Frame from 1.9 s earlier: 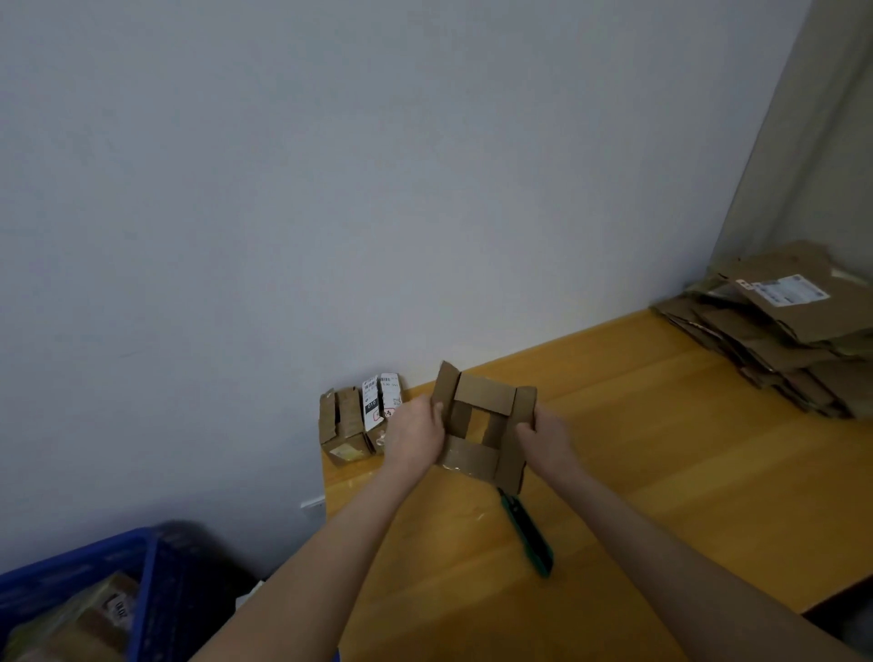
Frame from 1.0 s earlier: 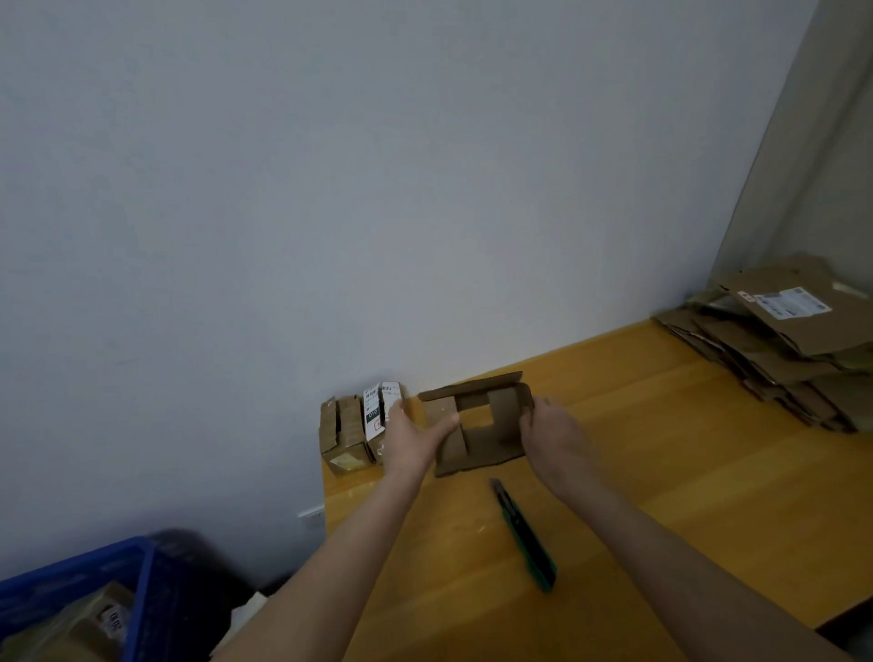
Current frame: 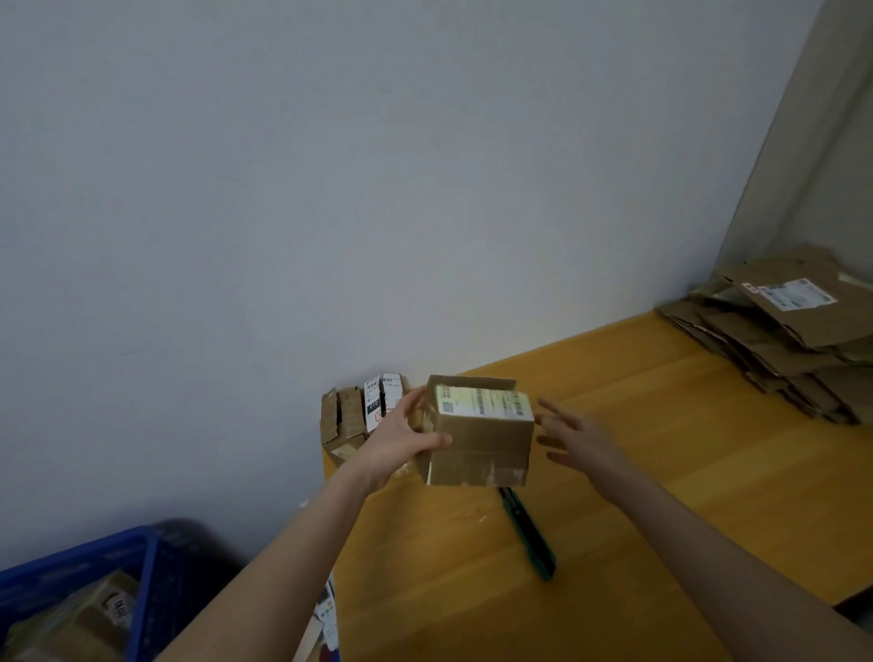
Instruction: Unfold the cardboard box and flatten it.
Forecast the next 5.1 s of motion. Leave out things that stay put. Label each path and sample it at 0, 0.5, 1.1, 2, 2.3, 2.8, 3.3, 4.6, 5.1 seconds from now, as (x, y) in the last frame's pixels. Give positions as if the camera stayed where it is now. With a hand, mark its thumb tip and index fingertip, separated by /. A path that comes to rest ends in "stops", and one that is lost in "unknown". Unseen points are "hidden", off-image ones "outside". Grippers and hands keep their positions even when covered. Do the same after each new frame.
small cardboard box with pale yellow-green label: (476, 430) (482, 432) (493, 429) (487, 437) (445, 463) (468, 528) (469, 535) (469, 531) (564, 446)
left hand: (452, 442)/(432, 387) (463, 458)/(466, 395) (469, 430)/(442, 393) (443, 434)/(424, 446) (408, 466)/(394, 462) (436, 528)/(404, 515) (460, 530)/(452, 491) (429, 533)/(411, 533) (540, 437)/(520, 439)
right hand: (540, 422)/(531, 402) (517, 431)/(525, 417) (543, 432)/(529, 411) (533, 442)/(527, 405) (546, 470)/(537, 445) (508, 524)/(498, 493) (471, 527)/(464, 489) (503, 544)/(518, 505) (592, 456)/(626, 422)

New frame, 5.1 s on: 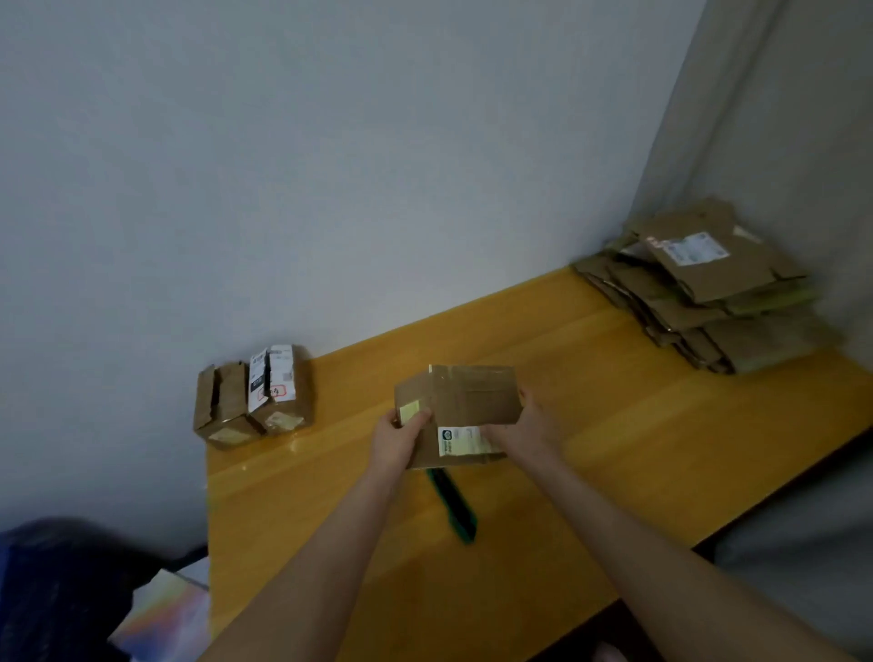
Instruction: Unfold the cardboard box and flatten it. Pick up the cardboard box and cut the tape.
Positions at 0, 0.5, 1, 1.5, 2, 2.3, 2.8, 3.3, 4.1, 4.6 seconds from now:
small cardboard box with pale yellow-green label: (458, 415) (624, 329) (698, 251) (735, 245) (635, 236) stops
small cardboard box with white label and red mark: (278, 388) (278, 388) (278, 388) (278, 388) (278, 388) (278, 388) (278, 388) (278, 388) (304, 382) (337, 408)
left hand: (428, 409)/(412, 411) (595, 343)/(558, 340) (674, 260)/(647, 251) (723, 254)/(685, 240) (633, 294)/(600, 264) (549, 363)/(512, 328) (405, 447)/(366, 414) (307, 412)/(272, 385) (310, 392)/(292, 374) (339, 422)/(307, 403)
right hand: (480, 425)/(519, 387) (651, 333)/(674, 291) (728, 252)/(734, 226) (736, 239)/(732, 224) (655, 264)/(649, 237) (576, 320)/(569, 285) (429, 404)/(423, 366) (350, 395)/(355, 369) (317, 394)/(305, 399) (371, 420)/(382, 420)

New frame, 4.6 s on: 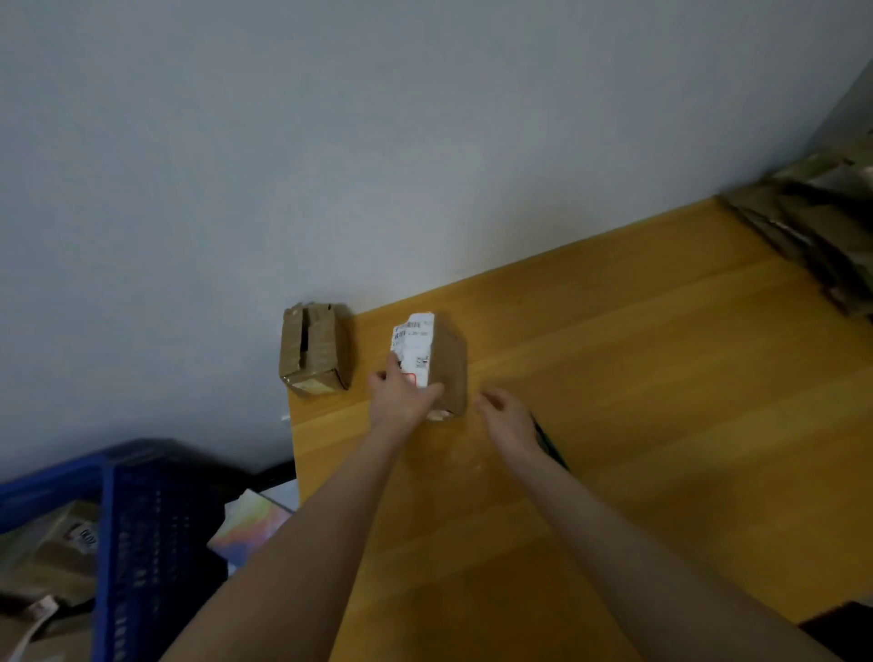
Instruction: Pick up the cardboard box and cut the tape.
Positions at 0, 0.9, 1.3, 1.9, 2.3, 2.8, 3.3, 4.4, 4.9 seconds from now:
small cardboard box with white label and red mark: (426, 364) (456, 437) (438, 435) (432, 428) (432, 428) (433, 429) (433, 428) (437, 425) (458, 370)
green and black utility knife: (548, 444) (548, 444) (548, 444) (534, 460) (526, 443) (529, 444) (540, 460) (492, 432) (516, 361)
left hand: (437, 388)/(396, 361) (483, 456)/(437, 413) (437, 473)/(420, 395) (436, 474)/(420, 394) (433, 472)/(418, 394) (434, 473)/(420, 396) (435, 471)/(418, 395) (423, 426)/(405, 424) (451, 387)/(439, 384)
right hand: (476, 391)/(484, 388) (487, 426)/(485, 419) (536, 453)/(566, 429) (518, 449)/(519, 419) (519, 444)/(507, 406) (523, 448)/(508, 407) (536, 463)/(516, 423) (470, 430)/(480, 406) (496, 371)/(493, 326)

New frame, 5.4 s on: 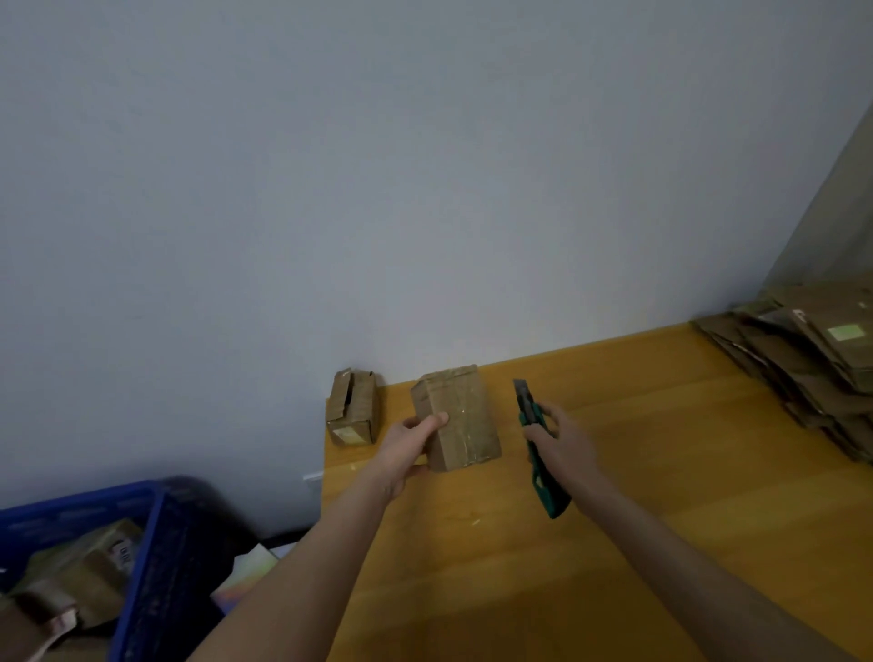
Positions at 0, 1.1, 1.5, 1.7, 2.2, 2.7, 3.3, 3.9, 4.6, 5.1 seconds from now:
small cardboard box with white label and red mark: (456, 418) (458, 429) (458, 424) (440, 405) (464, 464) (453, 493) (460, 492) (456, 496) (456, 495) (440, 505)
green and black utility knife: (540, 449) (511, 477) (526, 478) (536, 488) (517, 479) (504, 471) (534, 513) (531, 538) (533, 562) (531, 524)
left hand: (447, 414)/(438, 419) (461, 423)/(445, 431) (453, 414)/(429, 427) (433, 402)/(406, 410) (460, 465)/(413, 441) (447, 498)/(409, 487) (476, 514)/(473, 453) (466, 527)/(466, 458) (471, 526)/(466, 455) (462, 487)/(413, 460)
right hand: (525, 425)/(531, 400) (502, 461)/(491, 432) (512, 472)/(504, 427) (518, 476)/(519, 444) (507, 470)/(515, 461) (495, 460)/(504, 455) (529, 506)/(536, 491) (527, 527)/(527, 499) (525, 546)/(524, 512) (528, 521)/(534, 487)

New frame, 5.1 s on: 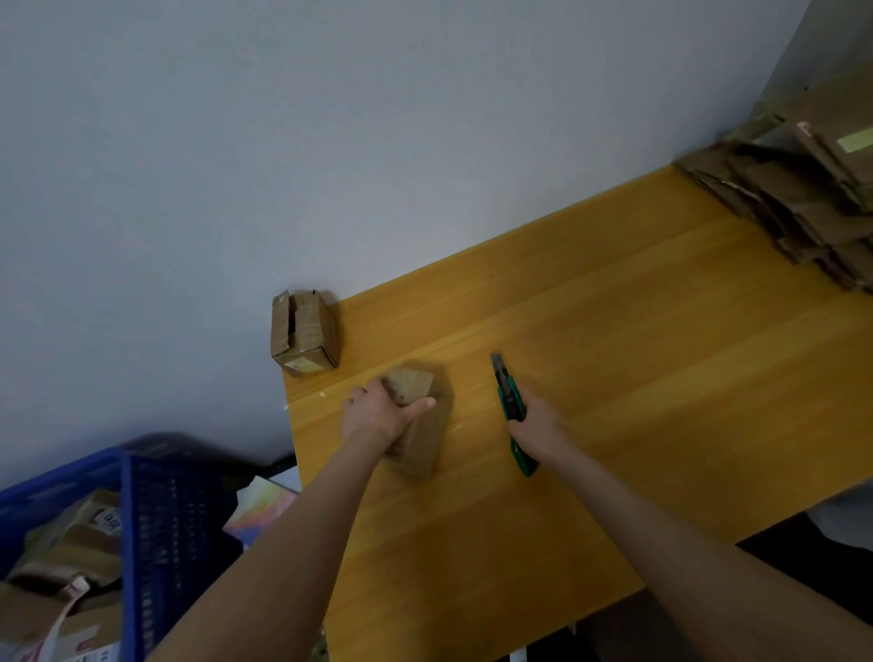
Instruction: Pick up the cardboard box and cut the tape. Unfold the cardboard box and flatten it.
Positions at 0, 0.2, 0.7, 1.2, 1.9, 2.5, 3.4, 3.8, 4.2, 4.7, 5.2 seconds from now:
small cardboard box with white label and red mark: (413, 420) (411, 432) (436, 413) (443, 411) (434, 421) (419, 320) (438, 320) (440, 325) (435, 336) (401, 325) (430, 296)
green and black utility knife: (514, 414) (500, 401) (500, 392) stops
left hand: (433, 399)/(377, 380) (415, 418)/(386, 412) (426, 410)/(406, 390) (442, 410)/(404, 384) (403, 408)/(405, 415) (376, 331)/(383, 340) (405, 304)/(393, 334) (389, 313)/(381, 332) (409, 293)/(393, 324) (394, 312)/(345, 310) (337, 306)/(369, 293)
right hand: (508, 418)/(512, 382) (502, 412)/(503, 371) (439, 412)/(445, 407) (458, 411)/(465, 420) (450, 411)/(455, 418) (447, 313)/(446, 314) (473, 307)/(468, 307) (484, 316)/(512, 262) (464, 302)/(474, 287) (454, 288)/(462, 321) (492, 289)/(488, 308)

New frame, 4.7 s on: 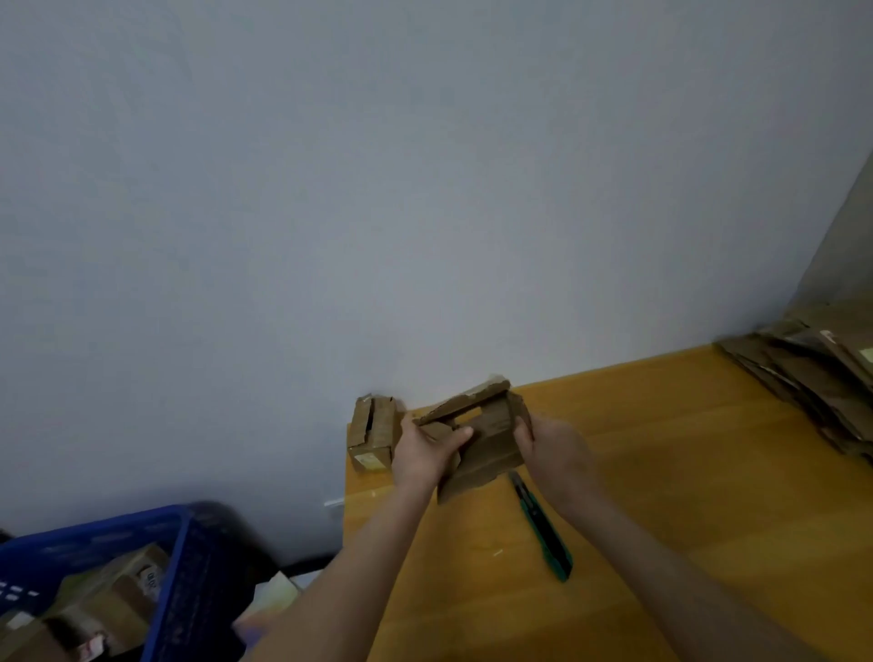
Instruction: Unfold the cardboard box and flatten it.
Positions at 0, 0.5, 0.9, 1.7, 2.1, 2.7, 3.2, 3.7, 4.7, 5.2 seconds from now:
small cardboard box with white label and red mark: (473, 438) (500, 419) (475, 427) (507, 411) (500, 405) (499, 417) (494, 427) (488, 432) (497, 454) (472, 508)
left hand: (469, 426)/(427, 418) (430, 414)/(453, 408) (461, 424)/(441, 399) (483, 447)/(468, 368) (490, 426)/(456, 359) (469, 437)/(469, 418) (447, 398)/(456, 417) (440, 394)/(458, 432) (461, 438)/(464, 444) (415, 475)/(414, 460)
right hand: (521, 416)/(524, 444) (550, 423)/(545, 438) (563, 453)/(531, 424) (507, 421)/(522, 413) (556, 396)/(545, 419) (547, 403)/(541, 428) (543, 433)/(531, 433) (541, 458)/(530, 448) (525, 466)/(542, 451) (512, 499)/(524, 470)

